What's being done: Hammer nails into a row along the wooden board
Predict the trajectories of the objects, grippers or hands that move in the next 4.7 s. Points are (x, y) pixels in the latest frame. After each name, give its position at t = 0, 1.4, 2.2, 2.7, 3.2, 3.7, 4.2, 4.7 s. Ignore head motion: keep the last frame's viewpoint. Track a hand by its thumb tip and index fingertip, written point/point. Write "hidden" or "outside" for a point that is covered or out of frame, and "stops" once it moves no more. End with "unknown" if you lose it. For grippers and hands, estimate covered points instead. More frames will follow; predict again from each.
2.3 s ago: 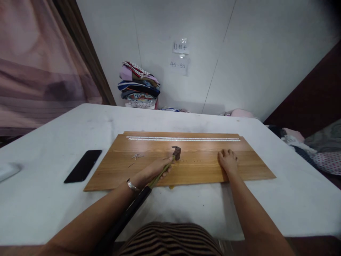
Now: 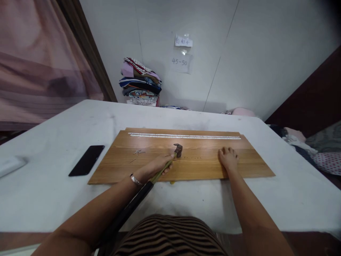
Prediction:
claw hammer with black grip: (150, 184) (150, 183) (150, 183) (150, 183) (150, 183) (163, 153) (202, 167) (201, 191)
left hand: (177, 153)/(175, 161) (176, 152)/(175, 161) (177, 152)/(174, 162) (177, 152)/(173, 163) (177, 153)/(173, 163) (175, 121)/(176, 126) (193, 139)/(191, 146) (167, 152)/(168, 149)
right hand: (221, 150)/(222, 150) (221, 150)/(222, 150) (221, 150)/(222, 150) (222, 151)/(222, 150) (221, 150)/(222, 150) (216, 145)/(214, 144) (190, 146)/(193, 148) (183, 167)/(190, 169)

